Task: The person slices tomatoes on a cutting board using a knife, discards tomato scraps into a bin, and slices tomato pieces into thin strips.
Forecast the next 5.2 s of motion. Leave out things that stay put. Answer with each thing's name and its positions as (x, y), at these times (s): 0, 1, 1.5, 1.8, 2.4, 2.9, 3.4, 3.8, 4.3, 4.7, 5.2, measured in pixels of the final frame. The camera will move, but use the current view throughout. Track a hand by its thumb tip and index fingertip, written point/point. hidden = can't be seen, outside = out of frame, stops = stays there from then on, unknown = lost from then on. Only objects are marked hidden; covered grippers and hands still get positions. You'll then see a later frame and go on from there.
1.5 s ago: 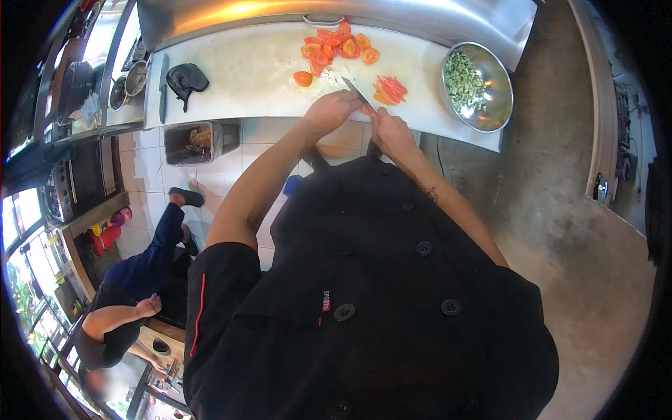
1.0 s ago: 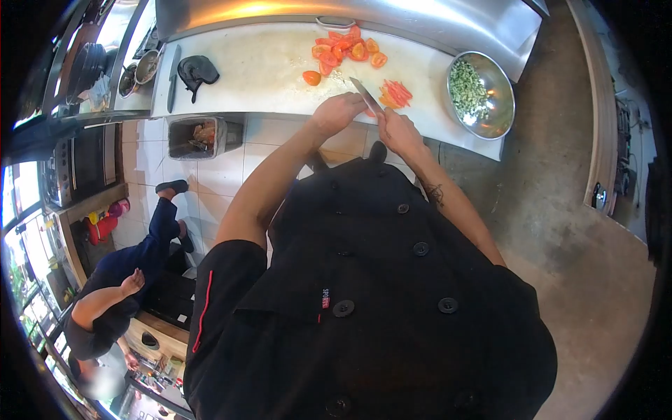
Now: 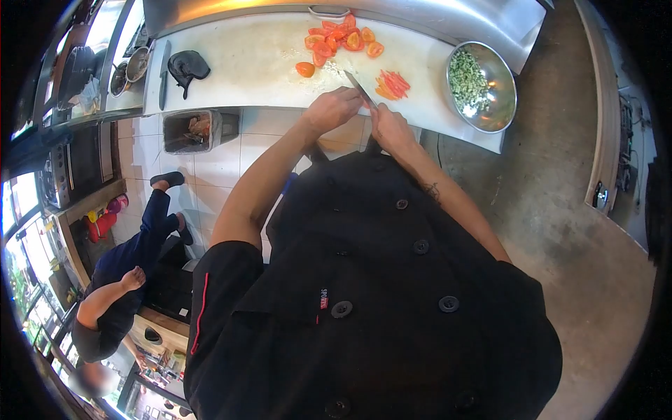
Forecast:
kitchen knife with steel blade: (363, 93) (364, 94) (367, 92) (375, 84) (383, 90) (390, 87) (390, 92) (402, 99) (412, 114) (420, 117) (413, 115)
red tomato piece: (365, 105) (364, 104) (365, 100) (369, 92) (377, 95) (385, 94) (390, 99) hidden hidden hidden hidden
orange-red tomato half: (304, 69) (304, 69) (304, 69) (304, 69) (304, 69) (304, 69) (304, 69) (304, 69) (304, 69) (319, 74) (338, 81)
left hand: (356, 108)/(359, 105) (356, 109)/(359, 104) (358, 110)/(359, 104) (360, 105)/(361, 99) (368, 105)/(376, 101) (372, 106)/(387, 103) (376, 102)/(389, 96) (385, 105)/(397, 100) (368, 103)/(370, 91) (329, 67)/(316, 54) (310, 85)/(309, 77)
right hand: (371, 110)/(379, 114) (373, 111)/(380, 115) (378, 108)/(385, 112) (387, 104)/(396, 106) (393, 110)/(399, 112) (403, 109)/(411, 108) (408, 114)/(417, 109) (410, 115)/(416, 110) (424, 139)/(434, 135) (428, 138)/(435, 140) (419, 130)/(427, 133)

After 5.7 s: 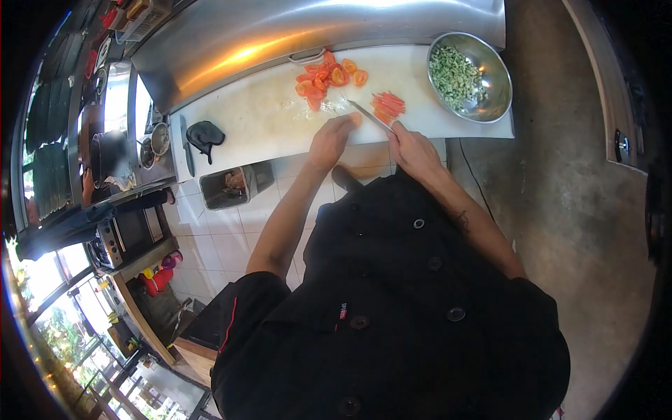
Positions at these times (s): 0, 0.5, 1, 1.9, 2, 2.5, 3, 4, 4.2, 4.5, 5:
kitchen knife with steel blade: (373, 119) (370, 120) (369, 121) (369, 120) (369, 121) (365, 114) (358, 112) (356, 110) (362, 113) stops
right hand: (392, 134)/(397, 135) (386, 134)/(391, 134) (384, 137)/(390, 136) (388, 143)/(391, 140) (386, 142)/(389, 139) (378, 131)/(385, 130) (371, 128)/(376, 128) (368, 123)/(374, 123) (374, 130)/(381, 130) stops

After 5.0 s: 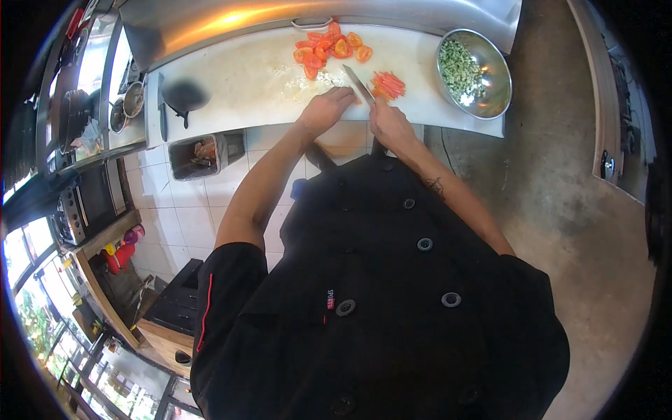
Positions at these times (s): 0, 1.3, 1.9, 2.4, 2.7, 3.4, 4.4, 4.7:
kitchen knife with steel blade: (363, 90) (380, 102) (413, 124) (426, 127) (423, 125) (406, 120) (349, 102) (343, 99)
orange-red tomato half: (358, 100) (375, 96) (374, 100) (375, 100) (371, 93) stops
red tomato wedge: (311, 72) (311, 72) (311, 72) (311, 72) (311, 72) (312, 61) (331, 98) (330, 98)
left hand: (344, 107)/(354, 99) (361, 111)/(369, 100) (359, 102)/(359, 84) (360, 102)/(365, 97) (365, 95)/(367, 89) (312, 73)/(316, 67) (324, 104)/(332, 99) (323, 104)/(332, 100)
right hand: (371, 108)/(378, 109) (383, 118)/(390, 110) (418, 140)/(426, 139) (430, 144)/(436, 145) (428, 143)/(435, 144) (412, 132)/(420, 131) (367, 122)/(371, 120) (360, 120)/(363, 118)

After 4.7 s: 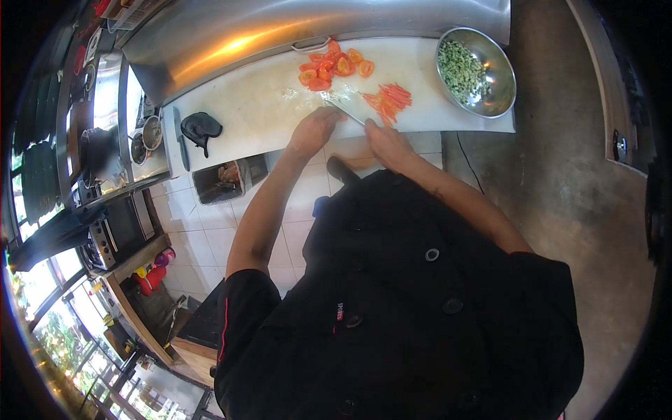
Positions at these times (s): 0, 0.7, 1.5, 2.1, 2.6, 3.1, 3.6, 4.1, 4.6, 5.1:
kitchen knife with steel blade: (352, 117) (346, 113) (344, 114) (341, 113) (339, 113) (336, 115) (357, 113) (375, 122) (423, 134) (400, 114)
red tomato wedge: (340, 117) (341, 116) (342, 117) (342, 111) (342, 112) (342, 111) (343, 109) (344, 106) (350, 102) (355, 99)
hollow tomato half: (365, 68) (365, 68) (365, 68) (365, 68) (365, 68) (365, 68) (365, 68) (365, 68) (361, 63) (348, 88)
left hand: (333, 124)/(341, 119) (334, 123)/(342, 117) (332, 124)/(343, 118) (333, 123)/(342, 116) (333, 124)/(337, 117) (334, 126)/(337, 118) (337, 118)/(340, 114) (332, 116)/(337, 98) (364, 85)/(362, 72) (332, 105)/(326, 99)
right hand: (370, 135)/(373, 133) (364, 130)/(367, 128) (359, 130)/(363, 128) (356, 129)/(363, 127) (355, 129)/(360, 126) (358, 129)/(358, 125) (375, 129)/(380, 123) (393, 136)/(401, 131) (429, 142)/(430, 133) (409, 130)/(409, 121)

